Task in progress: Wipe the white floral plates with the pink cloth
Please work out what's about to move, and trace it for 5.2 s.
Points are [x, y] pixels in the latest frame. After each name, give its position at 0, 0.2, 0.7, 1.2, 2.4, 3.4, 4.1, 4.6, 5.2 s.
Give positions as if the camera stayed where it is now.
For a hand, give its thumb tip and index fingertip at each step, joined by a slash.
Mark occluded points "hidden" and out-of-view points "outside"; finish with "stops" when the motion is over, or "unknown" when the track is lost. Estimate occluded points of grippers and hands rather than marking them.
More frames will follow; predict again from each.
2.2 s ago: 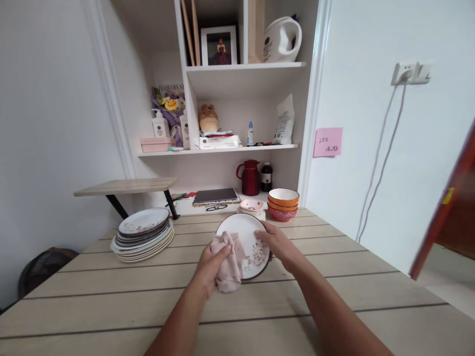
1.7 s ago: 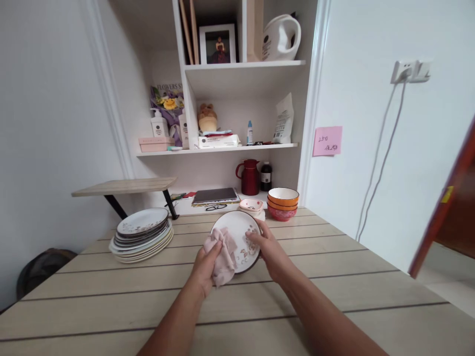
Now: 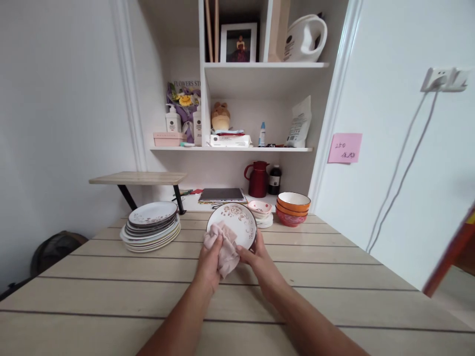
white floral plate with dark rim: [232, 230] [237, 232] [247, 236] [256, 254] [242, 238] [246, 237] [256, 255] [237, 234] [251, 248]
pink cloth: [223, 248] [230, 253] [240, 261] [235, 262] [230, 255] [236, 257] [235, 268] [230, 252] [236, 264]
left hand: [224, 234]/[222, 229] [230, 237]/[227, 232] [243, 246]/[243, 239] [240, 248]/[238, 242] [232, 238]/[228, 235] [237, 242]/[236, 238] [244, 250]/[241, 246] [229, 236]/[229, 232] [242, 246]/[237, 239]
right hand: [240, 244]/[249, 222] [249, 236]/[255, 224] [263, 230]/[259, 222] [267, 235]/[259, 227] [257, 232]/[256, 221] [259, 235]/[264, 224] [266, 240]/[260, 223] [246, 239]/[252, 223] [263, 234]/[258, 223]

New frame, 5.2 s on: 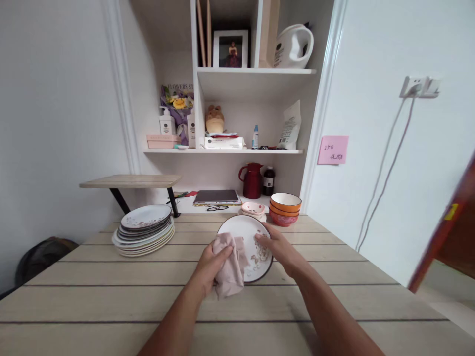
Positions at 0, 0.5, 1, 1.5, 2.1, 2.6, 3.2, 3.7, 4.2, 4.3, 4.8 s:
white floral plate with dark rim: [244, 249] [245, 253] [232, 237] [244, 248] [239, 248] [235, 240] [248, 253] [242, 250] [227, 236] [226, 234] [239, 233]
pink cloth: [229, 265] [227, 264] [223, 255] [230, 265] [226, 261] [226, 256] [232, 271] [227, 261] [218, 251] [217, 249] [231, 260]
left hand: [235, 247]/[230, 241] [230, 244]/[230, 241] [222, 238]/[221, 234] [234, 247]/[230, 240] [226, 242]/[226, 242] [225, 238]/[223, 236] [237, 251]/[236, 247] [228, 243]/[229, 243] [215, 235]/[217, 236] [215, 234]/[218, 234] [230, 242]/[231, 242]
right hand: [255, 235]/[251, 224] [255, 235]/[252, 221] [239, 240]/[243, 229] [255, 241]/[251, 233] [250, 235]/[249, 223] [245, 242]/[250, 227] [262, 244]/[253, 225] [253, 235]/[253, 223] [238, 241]/[236, 232] [228, 247]/[225, 241] [251, 229]/[245, 230]

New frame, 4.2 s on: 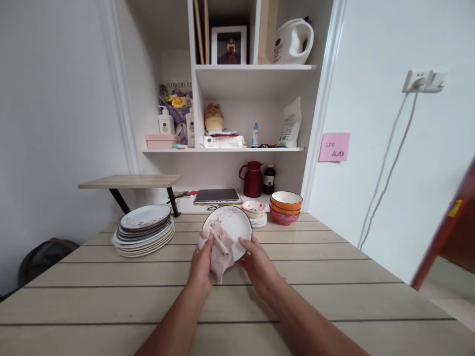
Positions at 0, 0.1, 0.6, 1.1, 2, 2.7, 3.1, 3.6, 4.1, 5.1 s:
white floral plate with dark rim: [227, 235] [226, 233] [239, 232] [247, 251] [239, 235] [238, 241] [237, 237] [253, 255] [244, 249] [247, 249]
pink cloth: [218, 250] [218, 249] [231, 259] [234, 268] [235, 262] [229, 261] [232, 261] [235, 275] [231, 266] [234, 273]
left hand: [215, 235]/[217, 235] [215, 234]/[218, 233] [230, 241]/[232, 241] [237, 247]/[237, 245] [234, 244]/[233, 242] [227, 240]/[229, 239] [230, 241]/[231, 240] [241, 254]/[239, 249] [231, 243]/[231, 241] [237, 249]/[235, 243]
right hand: [238, 240]/[237, 231] [229, 247]/[226, 240] [251, 228]/[245, 229] [256, 230]/[252, 230] [253, 231]/[250, 229] [249, 236]/[248, 221] [248, 234]/[245, 233] [259, 242]/[255, 238] [256, 228]/[263, 219] [259, 236]/[253, 223]

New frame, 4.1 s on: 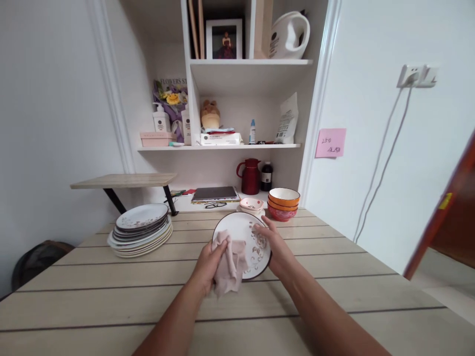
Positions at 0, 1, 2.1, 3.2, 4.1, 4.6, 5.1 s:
white floral plate with dark rim: [242, 246] [245, 246] [243, 239] [231, 233] [245, 253] [238, 243] [235, 239]
left hand: [229, 241]/[229, 239] [235, 247]/[232, 241] [233, 244]/[232, 242] [220, 235]/[223, 234] [229, 240]/[232, 242] unknown
right hand: [254, 225]/[261, 216] [256, 233]/[250, 220] [256, 230]/[253, 220] [243, 230]/[238, 228] [252, 233]/[248, 221] [253, 225]/[252, 214] [246, 231]/[251, 220]

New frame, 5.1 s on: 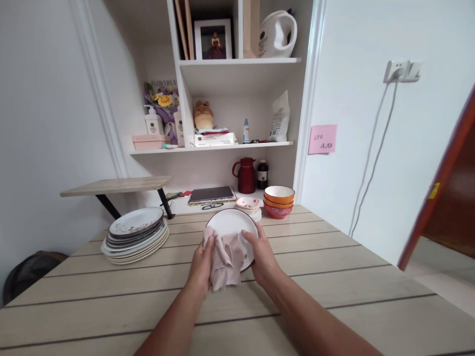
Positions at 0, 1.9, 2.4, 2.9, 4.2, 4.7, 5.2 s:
white floral plate with dark rim: [232, 240] [232, 237] [246, 252] [236, 245] [238, 244] [227, 261] [227, 255]
pink cloth: [226, 259] [225, 262] [242, 284] hidden [224, 245] [234, 248] [214, 240]
left hand: [216, 237]/[219, 237] [220, 237]/[227, 240] [232, 249]/[226, 247] unknown
right hand: [242, 232]/[247, 220] [243, 230]/[243, 226] [250, 229]/[245, 227] [248, 233]/[245, 229] [249, 229]/[246, 227] [239, 233]/[234, 233] [237, 236]/[234, 235]

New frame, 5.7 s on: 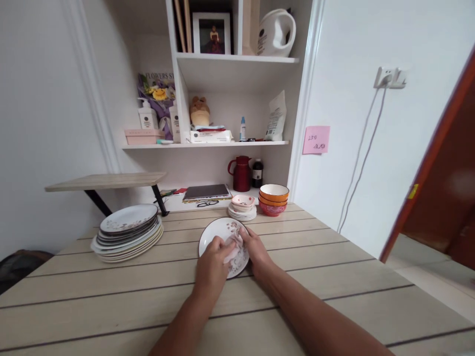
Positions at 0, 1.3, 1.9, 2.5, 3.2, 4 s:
white floral plate with dark rim: [225, 248] [223, 256] [228, 246] [226, 250] [219, 261] [219, 254]
pink cloth: [231, 249] [228, 237] [212, 239] [235, 255] [216, 239] [232, 260]
left hand: [223, 261]/[236, 245] [220, 258]/[234, 242] [210, 254]/[222, 241] [235, 261]/[244, 260] [217, 246]/[223, 236] [231, 259]/[231, 273]
right hand: [237, 227]/[233, 227] [233, 231]/[228, 232] [239, 227]/[235, 226] [238, 230]/[233, 230] [228, 235]/[223, 234] [232, 231]/[228, 232]

